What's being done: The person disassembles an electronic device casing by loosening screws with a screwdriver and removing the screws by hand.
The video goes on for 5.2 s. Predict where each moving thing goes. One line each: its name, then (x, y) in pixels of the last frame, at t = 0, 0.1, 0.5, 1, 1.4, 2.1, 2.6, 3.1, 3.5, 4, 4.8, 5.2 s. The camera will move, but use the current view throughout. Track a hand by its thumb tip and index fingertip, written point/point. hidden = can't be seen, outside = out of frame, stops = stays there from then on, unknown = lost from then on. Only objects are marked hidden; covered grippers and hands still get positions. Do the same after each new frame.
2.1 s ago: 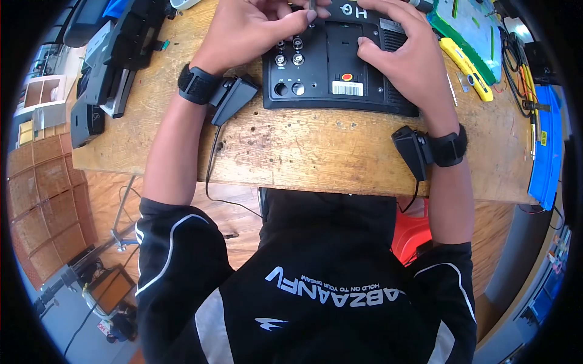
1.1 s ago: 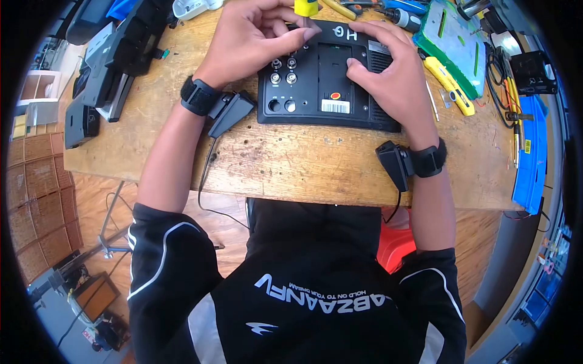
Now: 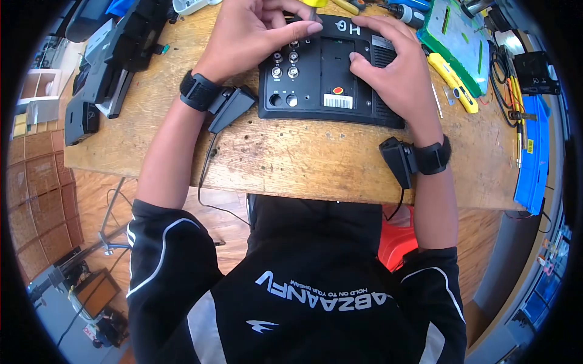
green and yellow screwdriver: (314, 4) (308, 4) (316, 2) (410, 27) (407, 23) (399, 24) (398, 22) (408, 26) hidden hidden (423, 56) (404, 75)
small silver screw: hidden hidden hidden hidden hidden (228, 17) (232, 9) (351, 92) (363, 107) hidden hidden (360, 105)
left hand: (310, 26)/outside (310, 25)/outside (310, 24)/(325, 2) outside (216, 17)/(214, 10) (222, 18)/(220, 15) (223, 5)/(224, 3) (339, 95)/(342, 84) (352, 105)/(357, 97) (357, 106)/(360, 96) (353, 108)/(359, 99) (350, 111)/(360, 93)
right hand: (356, 58)/(356, 23) (355, 57)/(355, 21) (349, 47)/(358, 14) (413, 18)/(396, 13) (420, 15)/(393, 15) (415, 18)/(388, 14) (413, 16)/(395, 23) (423, 17)/(403, 25) (426, 13)/(404, 33) (424, 15)/(401, 31) (455, 29)/(424, 40) (395, 25)/(390, 33)

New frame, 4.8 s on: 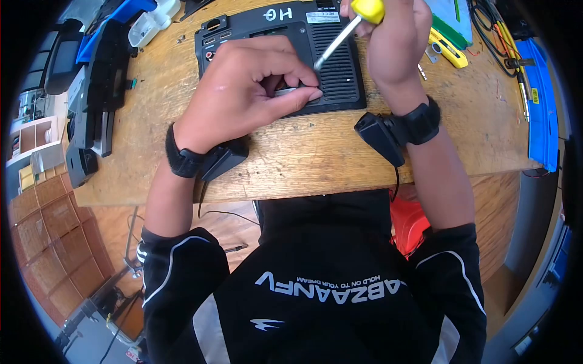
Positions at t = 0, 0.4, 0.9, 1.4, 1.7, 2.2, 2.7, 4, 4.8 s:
green and yellow screwdriver: (366, 11) (337, 41) (331, 29) (331, 40) (323, 46) (291, 55) (293, 49) (321, 48) (318, 48)
left hand: (307, 94)/(312, 83) (305, 98)/(310, 76) (308, 96)/(301, 73) (312, 84)/(322, 64) (320, 87)/(315, 60) (315, 95)/(310, 73) (320, 97)/(306, 78) (315, 90)/(315, 63) (318, 89)/(320, 65)
right hand: outside outside (269, 53)/(288, 20) outside (303, 81)/(268, 29) (321, 29)/(261, 25) (306, 66)/(254, 15) (328, 88)/(271, 11) outside

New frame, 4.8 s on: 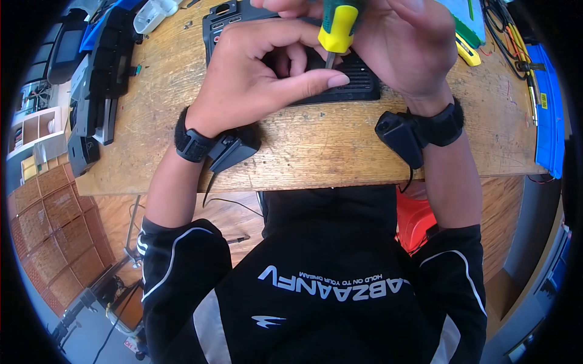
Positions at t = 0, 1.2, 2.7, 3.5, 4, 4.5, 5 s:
green and yellow screwdriver: (338, 29) (319, 28) outside outside outside outside outside
small silver screw: hidden hidden hidden (190, 25) (236, 60) (260, 90) (259, 89)
left hand: (332, 76)/(335, 52) (331, 80)/(328, 49) (248, 8)/outside (184, 31)/(181, 27) (221, 67)/(227, 56) (244, 96)/(252, 80) (244, 95)/(248, 82)
right hand: outside (315, 55)/outside outside outside outside outside outside

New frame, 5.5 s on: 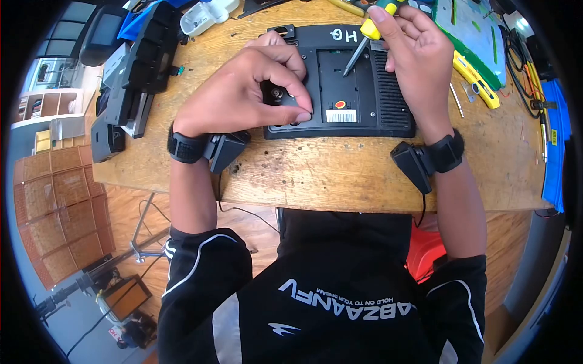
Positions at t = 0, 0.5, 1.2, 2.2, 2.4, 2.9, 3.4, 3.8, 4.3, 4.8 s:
green and yellow screwdriver: (373, 27) (373, 27) (373, 28) (389, 30) (361, 50) (350, 53) (345, 51) (338, 50) (315, 58) (330, 62)
black electronic device marked HQ: (339, 82) (339, 82) (339, 82) (351, 72) (344, 73) (344, 73) (344, 73) (346, 72) (344, 75) (348, 72)
small silver screw: (312, 114) (316, 109) (322, 103) stops
left hand: (298, 117)/(305, 107) (296, 124)/(305, 107) (298, 123)/(312, 103) (322, 106)/(330, 40) (306, 116)/(345, 37) (311, 88)/(323, 76) (319, 95)/(320, 83) (330, 107)/(321, 85) (322, 110)/(324, 84) (309, 98)/(314, 78)
right hand: (374, 13)/(381, 15) (377, 12)/(383, 16) (374, 13)/(379, 16) (397, 11)/outside (363, 40)/(363, 11) (333, 63)/(342, 37) (328, 66)/(334, 38) (318, 88)/(330, 43) (323, 92)/(314, 60) (312, 100)/(309, 53)

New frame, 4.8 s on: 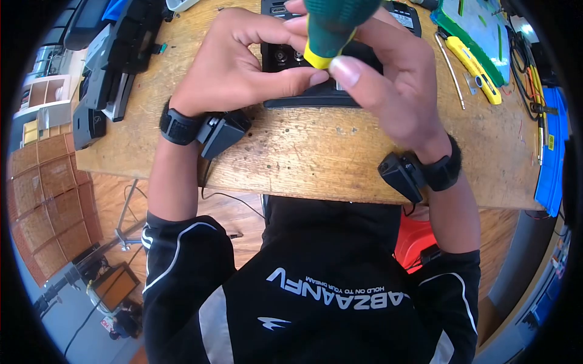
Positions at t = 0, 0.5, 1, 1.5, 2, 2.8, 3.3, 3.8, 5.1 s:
green and yellow screwdriver: (329, 32) (316, 32) (316, 34) (317, 31) (323, 29) outside outside outside outside
small silver screw: hidden hidden hidden hidden hidden (218, 9) (227, 7) (237, 6) (367, 25)
left hand: (300, 75)/(308, 52) (294, 76)/(304, 44) (290, 79)/(299, 52) (308, 81)/(310, 56) (303, 77)/(305, 56) outside (222, 12)/(218, 9) (232, 11)/(223, 7) (363, 21)/(365, 17)
right hand: (305, 74)/(304, 21) (307, 77)/(310, 12) (316, 88)/(313, 20) (303, 74)/(311, 19) (318, 62)/(318, 19) outside outside outside outside

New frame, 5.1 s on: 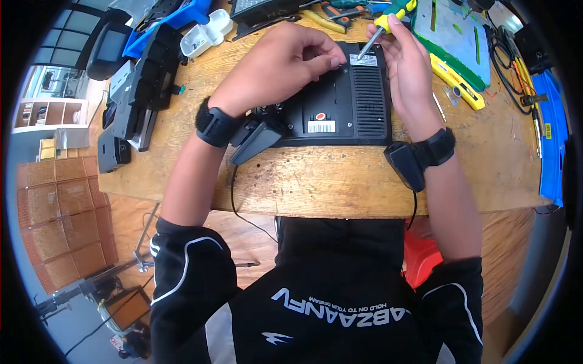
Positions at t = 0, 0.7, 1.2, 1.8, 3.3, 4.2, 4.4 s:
green and yellow screwdriver: (386, 20) (380, 24) (369, 39) (355, 54) (348, 38) stops
left hand: (337, 62)/(340, 58) (348, 67)/(342, 56) (350, 73)/(345, 66) (349, 53)/(343, 54) (349, 50)/(350, 43) (347, 51)/(352, 38) (357, 57)/(360, 44)
right hand: (393, 21)/(377, 21) (387, 21)/(375, 22) (392, 20)/(379, 23) (363, 29)/(353, 18) (355, 42)/(353, 10) (351, 37)/(359, 9) (358, 33)/outside

